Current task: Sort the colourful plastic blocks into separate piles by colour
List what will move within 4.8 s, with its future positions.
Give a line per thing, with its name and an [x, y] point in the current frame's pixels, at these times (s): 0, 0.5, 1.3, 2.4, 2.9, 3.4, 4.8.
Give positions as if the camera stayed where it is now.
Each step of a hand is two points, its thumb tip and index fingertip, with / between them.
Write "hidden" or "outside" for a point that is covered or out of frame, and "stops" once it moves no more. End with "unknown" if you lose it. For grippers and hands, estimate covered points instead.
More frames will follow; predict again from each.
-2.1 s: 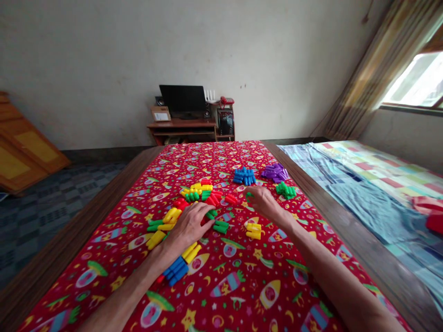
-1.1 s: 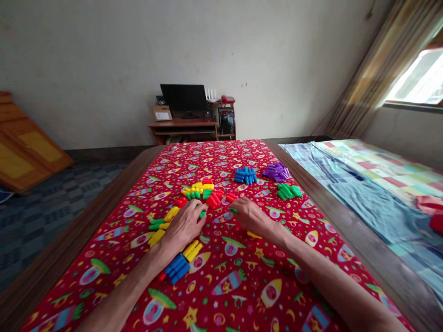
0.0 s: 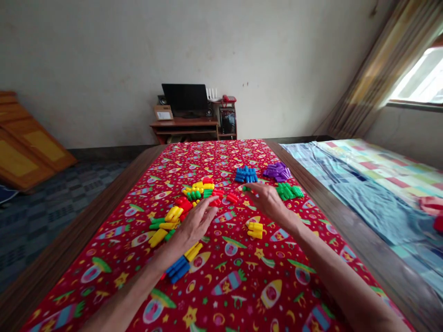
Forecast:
green plastic block: [246, 188] [281, 186] hidden hidden hidden hidden hidden
left hand: [215, 210]/[220, 199] [211, 203]/[217, 195] [211, 202]/[214, 196] [210, 201]/[213, 196] [210, 201]/[214, 196] [209, 201]/[213, 196] [198, 201]/[201, 196]
right hand: [248, 192]/[244, 193] [283, 182]/[286, 190] [278, 187]/[275, 189] unknown

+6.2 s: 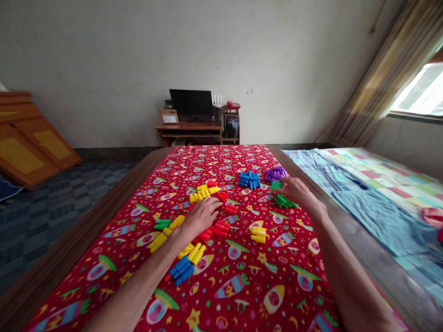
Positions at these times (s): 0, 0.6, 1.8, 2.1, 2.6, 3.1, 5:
green plastic block: hidden [225, 203] [304, 223] [303, 223] [289, 208] hidden hidden
green plastic block: [171, 244] [171, 244] [171, 244] [171, 244] [171, 244] [177, 236] hidden
yellow plastic block: [158, 243] [158, 243] [158, 243] [158, 243] [158, 243] [167, 235] hidden
yellow plastic block: [176, 222] [176, 222] [176, 222] [176, 222] [176, 222] [186, 215] [175, 211]
left hand: [216, 211]/[223, 206] [227, 201]/[224, 190] [197, 203]/[198, 198] [190, 204]/[191, 199] [174, 225]/[180, 221] [173, 237]/[181, 221] unknown
right hand: [276, 190]/[277, 182] [249, 200]/[242, 189] [286, 197]/[285, 199] [305, 229]/[299, 222] [295, 209]/[300, 215] [274, 209]/[282, 220] [296, 184]/[299, 196]

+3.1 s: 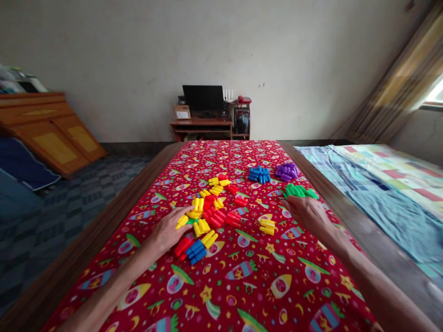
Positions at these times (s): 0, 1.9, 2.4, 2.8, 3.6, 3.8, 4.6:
green plastic block: hidden hidden [234, 225] [291, 171] [306, 186] hidden hidden
yellow plastic block: [198, 205] [190, 200] stops
right hand: [284, 203]/[292, 214] [308, 178]/[310, 191] [233, 235]/[224, 221] [292, 179]/[288, 178] [310, 179]/[318, 195] [310, 177]/[314, 192] [241, 208]/[237, 204]

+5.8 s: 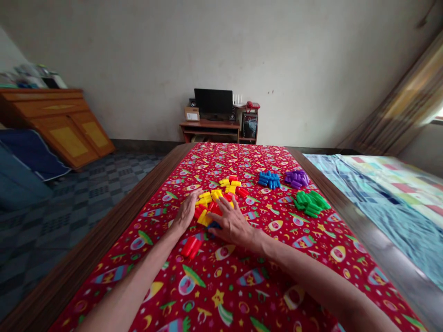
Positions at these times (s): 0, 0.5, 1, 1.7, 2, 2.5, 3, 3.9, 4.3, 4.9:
blue plastic block: [214, 224] [212, 221] [270, 169] hidden hidden hidden hidden hidden hidden hidden
yellow plastic block: [205, 219] [203, 220] [203, 220] [203, 220] [203, 220] [195, 232] [205, 229] stops
red plastic block: hidden hidden [241, 213] [241, 213] [241, 213] [241, 213] [241, 213] [265, 198] [271, 201] [271, 201]
yellow plastic block: [235, 184] [235, 184] [235, 184] [235, 184] [226, 195] [234, 196] [249, 199] stops
left hand: [193, 195]/[202, 191] [198, 196]/[205, 194] [198, 195]/[205, 195] [198, 196]/[203, 195] [198, 195]/[203, 193] [200, 196]/[205, 193] [201, 197]/[206, 196] stops
right hand: [207, 234]/[207, 221] [211, 226]/[212, 224] [269, 167]/[269, 172] [237, 173]/[236, 174] [221, 189]/[218, 185] [236, 202]/[232, 202] [256, 193]/[256, 189] [272, 199]/[266, 195] [244, 218]/[240, 214] [229, 217]/[230, 216]

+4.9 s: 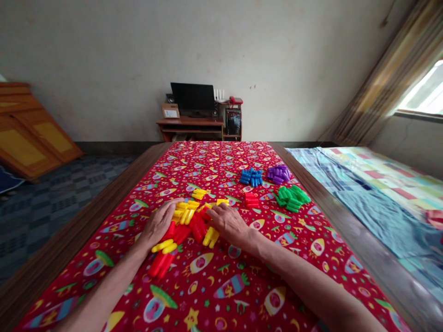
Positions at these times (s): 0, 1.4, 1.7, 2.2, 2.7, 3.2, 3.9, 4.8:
red plastic block: [197, 229] [197, 229] [197, 229] [196, 230] [233, 194] [245, 197] hidden hidden
red plastic block: hidden [222, 220] [243, 200] [243, 199] hidden hidden hidden hidden
left hand: [177, 203]/[184, 203] [177, 204]/[184, 203] [176, 204]/[184, 203] [176, 204]/[184, 202] [177, 205]/[184, 203] [176, 204]/[184, 202] [200, 223]/[201, 217] [173, 235]/[172, 226]
right hand: [207, 223]/[209, 221] [229, 219]/[221, 220] [243, 198]/[238, 201] [209, 229]/[204, 230] [229, 195]/[227, 198] [250, 188]/[249, 194] [219, 214]/[219, 222] [193, 230]/[194, 225]

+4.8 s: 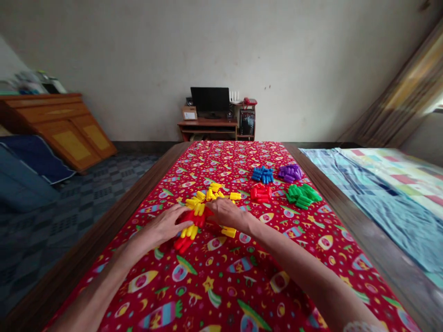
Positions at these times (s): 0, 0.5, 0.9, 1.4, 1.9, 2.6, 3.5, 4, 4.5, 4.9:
red plastic block: [182, 244] [182, 244] [182, 244] [182, 239] [183, 234] hidden [198, 213] [215, 233] [216, 217] [222, 213]
yellow plastic block: [189, 231] [189, 231] [190, 229] [192, 226] [193, 224] hidden hidden [225, 242] [222, 232] [215, 224]
red plastic block: [208, 213] [257, 192] [257, 194] hidden hidden hidden hidden hidden hidden hidden
red plastic block: [188, 217] [192, 212] [215, 212] [266, 187] hidden hidden hidden hidden hidden hidden
red plastic block: [199, 221] [199, 221] [199, 221] [199, 221] [199, 221] [257, 193] hidden hidden hidden hidden
left hand: [193, 218]/[192, 212] [197, 215]/[196, 207] [221, 217]/[219, 205] [209, 221]/[211, 213] [182, 238]/[186, 222] [213, 216]/[211, 213] [196, 215]/[196, 218] [214, 223]/[212, 228] [221, 223]/[216, 209] [222, 224]/[219, 222]
right hand: [209, 217]/[210, 212] [259, 196]/[256, 196] [260, 195]/[254, 193] [268, 185]/[264, 178] [266, 184]/[261, 182] [257, 189]/[254, 188] [240, 204]/[238, 206] [227, 232]/[221, 233] [220, 222]/[224, 227] [224, 211]/[235, 222]

